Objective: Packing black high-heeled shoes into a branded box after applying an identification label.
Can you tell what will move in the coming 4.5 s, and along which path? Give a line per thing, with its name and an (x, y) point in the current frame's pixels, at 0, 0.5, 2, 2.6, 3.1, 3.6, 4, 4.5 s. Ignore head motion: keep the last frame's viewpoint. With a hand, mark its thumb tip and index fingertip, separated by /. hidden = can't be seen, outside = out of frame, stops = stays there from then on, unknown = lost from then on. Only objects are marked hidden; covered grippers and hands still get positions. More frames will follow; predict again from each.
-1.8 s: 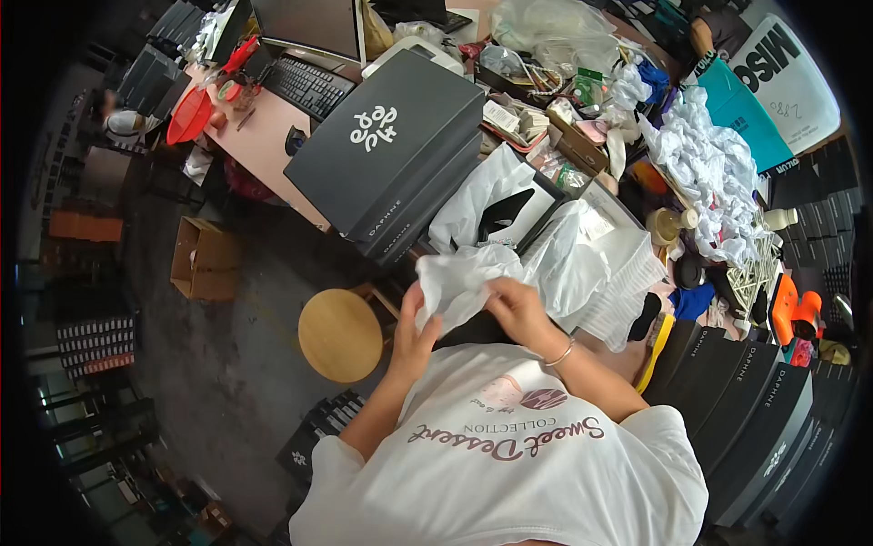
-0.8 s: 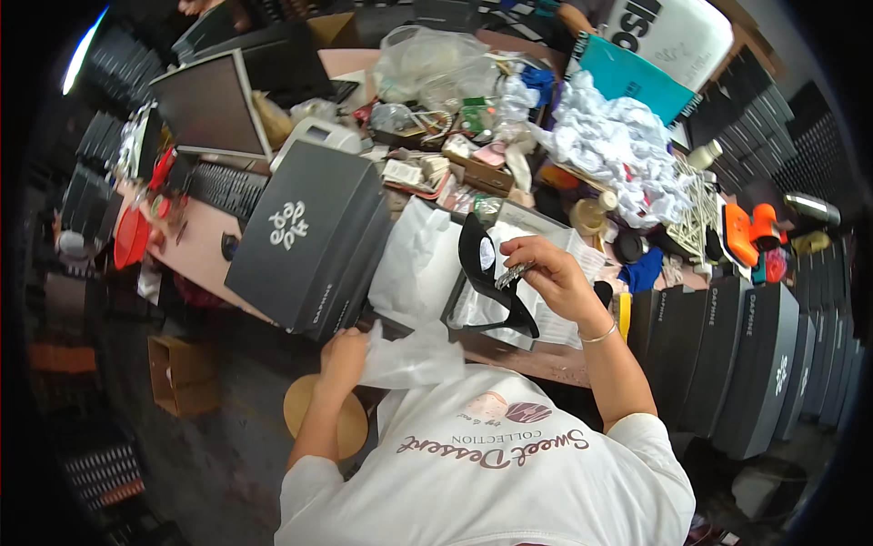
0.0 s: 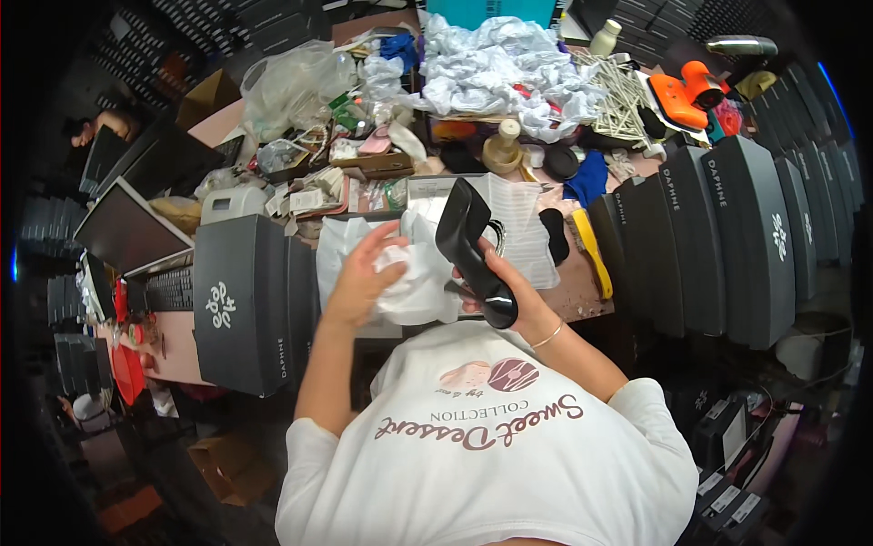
black high-heeled shoe with ankle strap: (472, 251) (506, 236) (348, 221) (353, 238) (424, 236) (527, 256) (475, 265) (496, 279)
white shoe dust bag: (415, 280) (349, 194) (406, 176) (406, 176) (424, 213) (441, 249) (422, 203) (453, 229)
black oval shoe sponge: (554, 235) (554, 235) (451, 278) (482, 254) (546, 195) stops
left hand: (408, 269)/(399, 226) (363, 251)/(373, 231) (320, 206)/(336, 198) (335, 213)/(343, 210) (417, 257)/(433, 239) (403, 241)/(412, 216) (422, 273)/(438, 254) (411, 251)/(416, 234)
right hand: (489, 252)/(464, 237) (535, 236)/(500, 225) (477, 304)/(456, 276) (498, 278)/(481, 262) (451, 277)/(429, 287) (563, 303)/(534, 268) (484, 279)/(477, 245) (509, 259)/(476, 266)

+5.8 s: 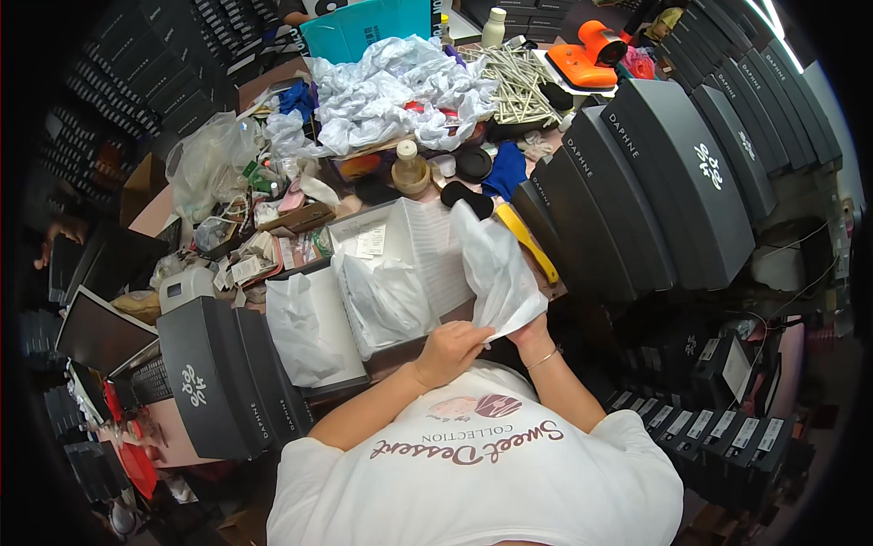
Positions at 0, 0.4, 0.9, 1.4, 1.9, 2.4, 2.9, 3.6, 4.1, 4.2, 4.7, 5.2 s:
white shoe dust bag: (498, 270) (505, 278) (503, 266) (503, 266) (503, 266) (516, 272) (467, 255) (382, 258) (351, 275) (351, 275) hidden hidden
shoe wrapped in a white bag: (382, 300) (382, 300) (363, 304) (391, 291) hidden hidden hidden hidden hidden hidden hidden hidden
white ribbed tissue paper: (439, 255) (439, 255) (439, 255) (325, 287) (381, 260) (394, 268) (377, 268) (377, 268) (392, 242) (346, 278) (337, 297) (329, 304)
gray DAPHNE shoebox lid: (318, 329) (318, 329) (318, 329) (318, 329) (318, 329) (318, 329) (318, 329) (318, 329) (307, 330) (312, 332) (288, 331) (467, 261)
left hand: (481, 348)/(493, 331) (499, 366)/(512, 352) (362, 346)/(382, 358) (377, 335)/(354, 319) (398, 336)/(400, 321) (407, 311)/(389, 269) (437, 277)/(460, 279) (404, 271)/(392, 262) (358, 339)/(349, 330) (368, 351)/(359, 343) (274, 394)/(282, 372) (417, 288)/(408, 272)
right hand: (522, 273)/(500, 260) (489, 270)/(491, 252) (394, 306)/(400, 287) (398, 314)/(403, 306) (389, 313)/(383, 305) (567, 308)/(567, 290) (464, 281)/(444, 269) (400, 289)/(407, 260) (420, 279)/(425, 248) (385, 305)/(375, 263) (382, 313)/(374, 277) (522, 251)/(500, 251)

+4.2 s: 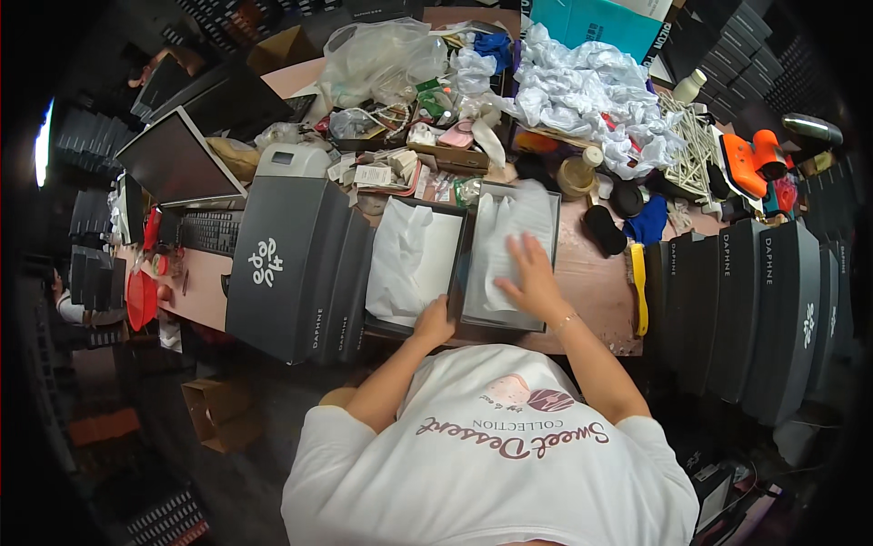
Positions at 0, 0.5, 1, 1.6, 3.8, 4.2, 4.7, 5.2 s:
white ribbed tissue paper: (518, 248) (512, 264) (503, 266) (526, 266) hidden hidden hidden hidden
gray DAPHNE shoebox base: (510, 259) (510, 259) (510, 259) (510, 259) (534, 257) (478, 298) (426, 513) outside
gray DAPHNE shoebox lid: (415, 268) (407, 256) (598, 286) (583, 267) (526, 259) (487, 299) (422, 524) outside
left hand: (450, 311)/(445, 299) (346, 306)/(366, 290) (542, 286)/(541, 267) (540, 269)/(542, 265) (493, 264)/(492, 266) (500, 381)/(435, 336) (455, 531)/(457, 511) outside/(477, 542)
right hand: (499, 282)/(512, 240) (499, 289)/(506, 252) (634, 303)/(616, 292) (617, 265)/(589, 266) (563, 256)/(555, 256) (585, 254)/(562, 237) (399, 469)/(399, 469) (384, 490)/(390, 483)

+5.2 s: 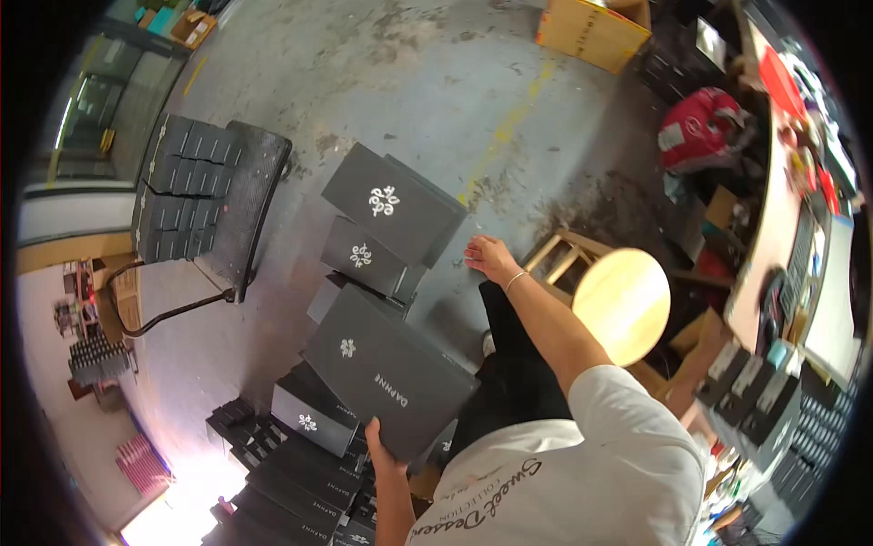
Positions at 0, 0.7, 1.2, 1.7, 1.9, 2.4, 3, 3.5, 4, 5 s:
gray DAPHNE shoebox base: (390, 369) (373, 301) (375, 274) (401, 209) (406, 202) (407, 203) (407, 203) hidden hidden hidden
gray DAPHNE shoebox lid: (386, 373) (366, 289) (372, 264) (397, 201) (404, 195) (407, 200) (407, 200) hidden hidden hidden
dark shoebox with large white logo: (389, 205) (417, 215) (422, 207) (471, 156) (452, 169) (452, 169) (452, 169) hidden hidden hidden
dark shoebox lid with large white logo: hidden hidden hidden hidden hidden hidden (774, 418) (706, 438) (660, 493) (651, 485)
dark shoebox base with barcode: hidden hidden hidden hidden hidden hidden (761, 383) (693, 437) (631, 492) (643, 479)
left hand: (374, 419)/(387, 403) (353, 361)/(369, 354) (349, 327)/(363, 323) (389, 258)/(394, 257) (407, 249)/(402, 246) (410, 263)/(388, 263) (465, 321)/(463, 314) (675, 412)/(669, 400) (645, 504)/(660, 493) (695, 512)/(704, 530)
right hand: (473, 233)/(471, 237) (493, 200)/(486, 209) (495, 192)/(494, 200) (532, 161)/(524, 163) (504, 178)/(505, 184) (500, 226)/(498, 222) (770, 446)/(762, 462) (679, 490)/(684, 477) (647, 540)/(648, 523) (614, 487)/(612, 488)

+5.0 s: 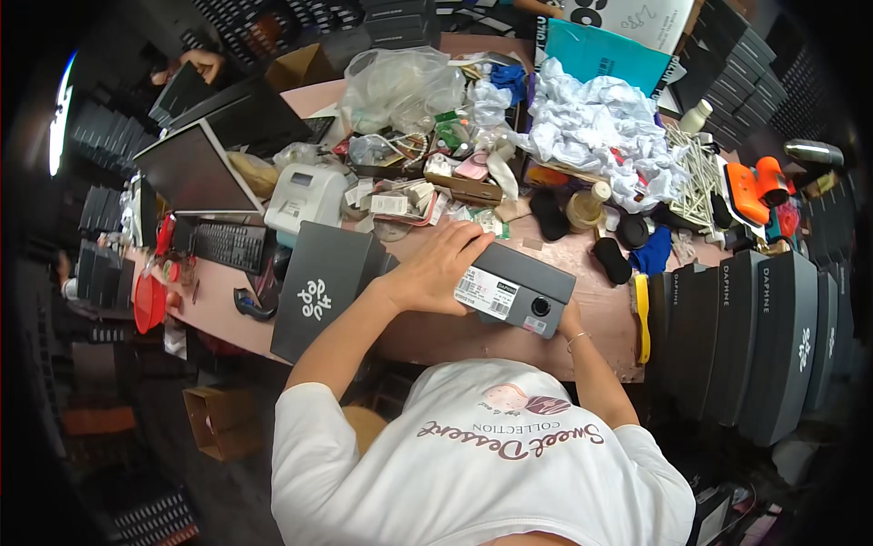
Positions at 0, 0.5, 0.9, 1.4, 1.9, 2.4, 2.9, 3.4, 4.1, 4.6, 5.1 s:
dark shoebox lid with large white logo: (518, 266) (515, 323) (515, 317) (515, 317) (515, 317) (515, 317) (515, 317) (513, 326) (530, 321) stops
dark shoebox base with barcode: (509, 299) (509, 357) (511, 353) (511, 353) (511, 353) (511, 353) (511, 353) (516, 363) (532, 363) stops
light blue label backing sheet: hidden (555, 185) (473, 236) (485, 232) (476, 201) (509, 218) (537, 255) stops
white barcode label: hidden hidden (479, 253) (491, 256) (504, 231) (568, 240) (539, 247) (589, 311) (508, 369) stops
left hand: (466, 305)/(491, 235) (477, 362)/(486, 282) (446, 212)/(468, 208) (464, 213)/(488, 212) (450, 187)/(465, 193) (518, 212)/(504, 209) (528, 250)/(534, 237) (470, 337)/(471, 306) (469, 406)/(489, 328) (476, 394)/(491, 331) (479, 385)/(491, 330)
right hand: (546, 301)/(551, 294) (578, 247)/(572, 226) (526, 298)/(508, 271) (521, 247)/(517, 227) (537, 244)/(538, 236) (588, 261)/(598, 257) (569, 261)/(577, 252) (615, 304)/(623, 300) (531, 359)/(544, 354) stops

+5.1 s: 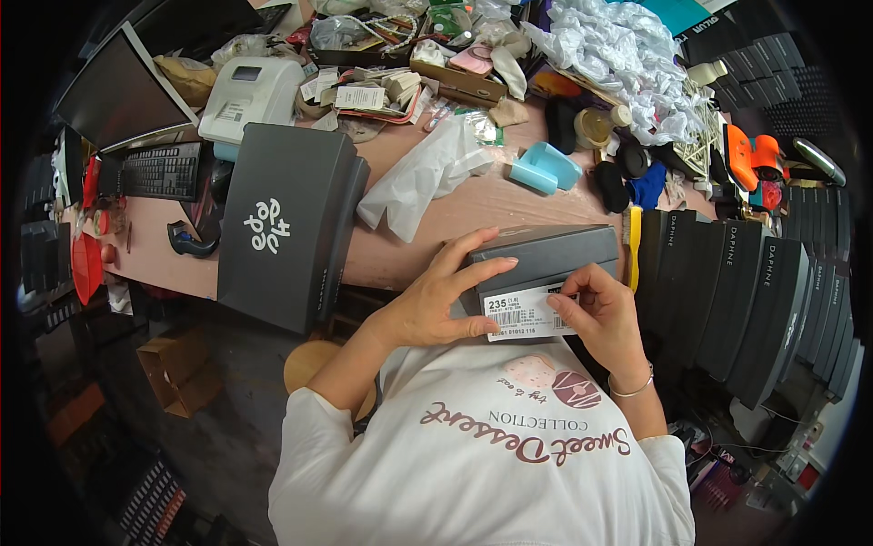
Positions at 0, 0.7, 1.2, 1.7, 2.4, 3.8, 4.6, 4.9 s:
dark shoebox lid with large white logo: (544, 251) (542, 251) (513, 260) (457, 223) (504, 216) (426, 164) stops
dark shoebox base with barcode: (546, 300) (539, 301) (516, 309) (469, 242) (507, 228) (520, 208) stops
light blue label backing sheet: (544, 168) (544, 168) (544, 168) (541, 182) (506, 24) (522, 27) stops
white barcode label: (527, 311) (520, 311) (501, 318) hidden hidden hidden hidden hidden
black pointed high-heeled shoe: hidden hidden hidden hidden hidden (532, 214) (454, 157) (473, 162)
crumpled white shoe wrapping: hidden hidden hidden hidden hidden (528, 181) (513, 177) (530, 200)
left hand: (497, 334)/(511, 265) (493, 329)/(507, 262) (439, 243)/(453, 230) (424, 240)/(429, 237) (484, 228)/(454, 206) (501, 233)/(506, 212) (477, 198)/(462, 162) (479, 204)/(488, 194)
right hand: (553, 300)/(567, 297) (545, 302)/(564, 290) (579, 284)/(587, 227) (533, 194)/(531, 175) (502, 54)/(495, 47) (519, 246)/(511, 227) (486, 200)/(493, 200) (506, 218)/(512, 218)

